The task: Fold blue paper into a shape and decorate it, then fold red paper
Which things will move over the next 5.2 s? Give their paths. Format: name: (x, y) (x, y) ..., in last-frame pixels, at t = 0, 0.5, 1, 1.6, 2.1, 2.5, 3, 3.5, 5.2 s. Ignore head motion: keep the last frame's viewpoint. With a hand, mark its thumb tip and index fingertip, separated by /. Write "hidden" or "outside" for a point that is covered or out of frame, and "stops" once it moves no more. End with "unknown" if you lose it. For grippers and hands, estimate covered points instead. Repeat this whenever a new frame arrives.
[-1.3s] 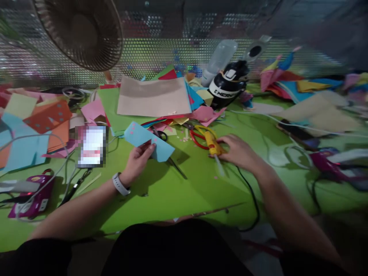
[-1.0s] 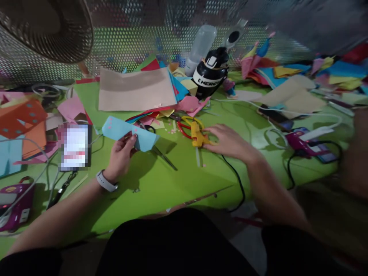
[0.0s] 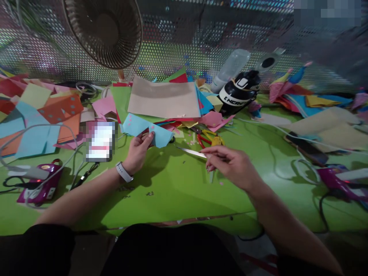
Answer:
folded light blue paper with pink dots: (148, 129) (150, 131) (167, 142) (169, 143) (171, 144) (171, 145) (165, 139) (155, 129) (156, 133)
metal tweezers: (194, 153) (207, 157) (215, 140) (217, 141) (215, 139) (216, 139) (226, 142) (180, 179) (180, 179)
left hand: (156, 133)/(155, 130) (160, 137)/(159, 133) (174, 150)/(174, 147) (175, 153)/(176, 150) (177, 154)/(178, 149) (177, 155)/(178, 151) (171, 149)/(170, 144) (164, 138)/(158, 131) (165, 145)/(163, 137)
right hand: (204, 156)/(199, 154) (194, 158)/(193, 161) (206, 140)/(199, 140) (207, 141)/(200, 141) (208, 137)/(202, 140) (209, 139)/(204, 140) (211, 144)/(207, 141) (203, 163)/(188, 156) unknown

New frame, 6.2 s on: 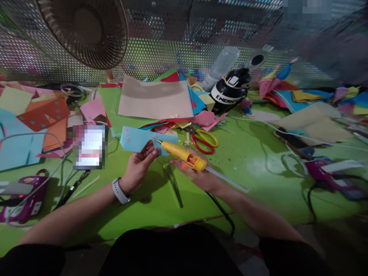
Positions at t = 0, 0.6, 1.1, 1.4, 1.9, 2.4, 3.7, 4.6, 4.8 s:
folded light blue paper with pink dots: (148, 138) (148, 138) (148, 138) (144, 136) (138, 129) (138, 128) (140, 131) stops
yellow hot glue gun: (184, 156) (184, 156) (182, 157) (199, 153) (212, 140) stops
metal tweezers: (175, 185) (175, 185) (175, 185) (175, 185) (175, 185) (180, 168) (209, 129) (206, 127) (206, 124)
left hand: (158, 151)/(157, 141) (158, 151)/(156, 141) (158, 150)/(156, 141) (156, 146)/(153, 138) (151, 139)/(145, 133) (150, 138)/(143, 133) (151, 140)/(145, 135) stops
right hand: (171, 164)/(183, 165) (171, 165)/(186, 166) (170, 167)/(184, 167) (189, 160)/(198, 157) (197, 167)/(201, 165) (192, 177)/(188, 175) (198, 130)/(194, 127) (196, 128)/(192, 128) (196, 126)/(193, 127)

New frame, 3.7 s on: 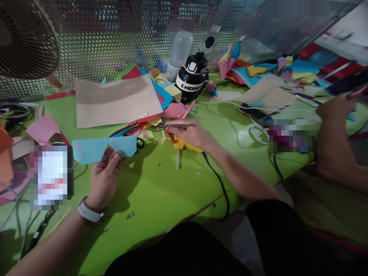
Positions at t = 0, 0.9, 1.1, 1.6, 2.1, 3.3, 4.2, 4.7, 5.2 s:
folded light blue paper with pink dots: (106, 146) (106, 147) (107, 147) (107, 147) (108, 147) (121, 155) (121, 157) stops
metal tweezers: (178, 126) (176, 123) (176, 121) (177, 120) (176, 124) (169, 159) (169, 152) (170, 150) (168, 149)
left hand: (120, 154)/(114, 149) (121, 154)/(115, 149) (121, 154)/(115, 149) (122, 154)/(116, 149) (123, 155)/(117, 149) (134, 163)/(131, 157) (135, 166)/(128, 158) stops
right hand: (168, 129)/(165, 126) (167, 127)/(165, 127) (167, 125)/(165, 125) (169, 124)/(166, 125) (167, 127)/(164, 128) (156, 160)/(151, 159) (166, 153)/(162, 150) (165, 152)/(161, 150) (164, 149)/(161, 149)

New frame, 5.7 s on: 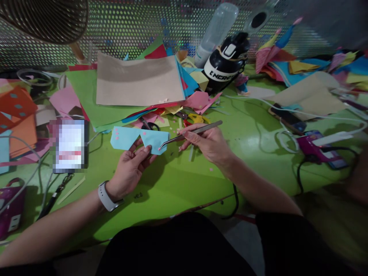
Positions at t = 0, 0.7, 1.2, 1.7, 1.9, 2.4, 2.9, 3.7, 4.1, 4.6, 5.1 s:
folded light blue paper with pink dots: (140, 138) (141, 139) (148, 143) (148, 143) (147, 142) (147, 143) (148, 143) (132, 132) (131, 130) (126, 128) (122, 129)
metal tweezers: (191, 133) (193, 132) (192, 132) (193, 134) (194, 134) (192, 136) (189, 135) (191, 176) (174, 177) (170, 177) (187, 171)
left hand: (151, 149)/(145, 140) (153, 150)/(148, 142) (161, 156)/(157, 147) (161, 157)/(157, 148) (161, 157)/(156, 148) (161, 157)/(157, 147) (161, 158)/(157, 149) (145, 141)/(138, 136) (145, 139)/(138, 135) (143, 138)/(138, 130) (140, 138)/(135, 130)
right hand: (183, 135)/(179, 134) (184, 133)/(181, 133) (184, 132)/(180, 132) (182, 134)/(179, 134) (182, 135)/(180, 134) (182, 135)/(180, 135) (182, 135)/(178, 134) (187, 178)/(176, 176) (202, 147)/(193, 142) (177, 191)/(183, 186) (197, 164)/(194, 164)

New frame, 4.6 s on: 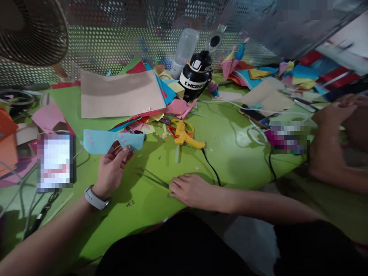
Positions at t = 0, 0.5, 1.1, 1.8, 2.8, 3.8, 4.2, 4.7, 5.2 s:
folded light blue paper with pink dots: (113, 140) (109, 141) (111, 140) (111, 140) (113, 140) (125, 146) (126, 146) (127, 146) (122, 145)
metal tweezers: (160, 182) (170, 173) (164, 167) (174, 143) (178, 135) (171, 141) (172, 143) (172, 144) (178, 145)
left hand: (130, 147)/(125, 141) (127, 148)/(122, 140) (126, 147)/(122, 141) (127, 147)/(123, 141) (128, 147)/(124, 143) (141, 158)/(134, 144) (142, 159)/(136, 147) (142, 160)/(137, 149) (139, 157)/(133, 145)
right hand: (169, 195)/(174, 189) (178, 165)/(176, 165) (156, 172)/(157, 171) (162, 151)/(163, 150) (168, 136)/(166, 136) (159, 143)/(160, 145) (159, 144)/(161, 146) (160, 145)/(161, 146) (169, 150)/(167, 148)

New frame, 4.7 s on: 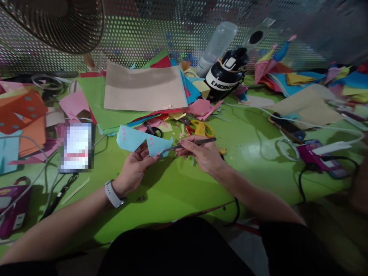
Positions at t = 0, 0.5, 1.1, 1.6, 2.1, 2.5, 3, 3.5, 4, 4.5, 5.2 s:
folded light blue paper with pink dots: (145, 140) (141, 137) (135, 132) (137, 134) stops
yellow hot glue gun: (201, 131) (201, 131) (201, 136) (207, 135) (172, 159) (173, 158) (173, 158) (173, 158) (173, 157) (210, 161) (210, 140)
metal tweezers: (194, 143) (202, 145) (178, 186) stops
left hand: (159, 156)/(154, 144) (156, 152)/(151, 140) (149, 145)/(144, 135) (151, 147)/(147, 137) (152, 149)/(151, 138) (152, 149)/(152, 139) (152, 149)/(152, 139) (153, 149)/(152, 140) (152, 149)/(152, 140) (152, 148)/(150, 139) (152, 147)/(148, 138)
right hand: (180, 143)/(180, 144) (190, 149)/(187, 147) (209, 149)/(204, 135) (207, 151)/(207, 140) (169, 174)/(176, 170) (170, 173)/(175, 170) (170, 173)/(176, 171) (169, 176)/(179, 171) (171, 173)/(178, 170) (194, 173)/(198, 160) (194, 194)/(201, 181)

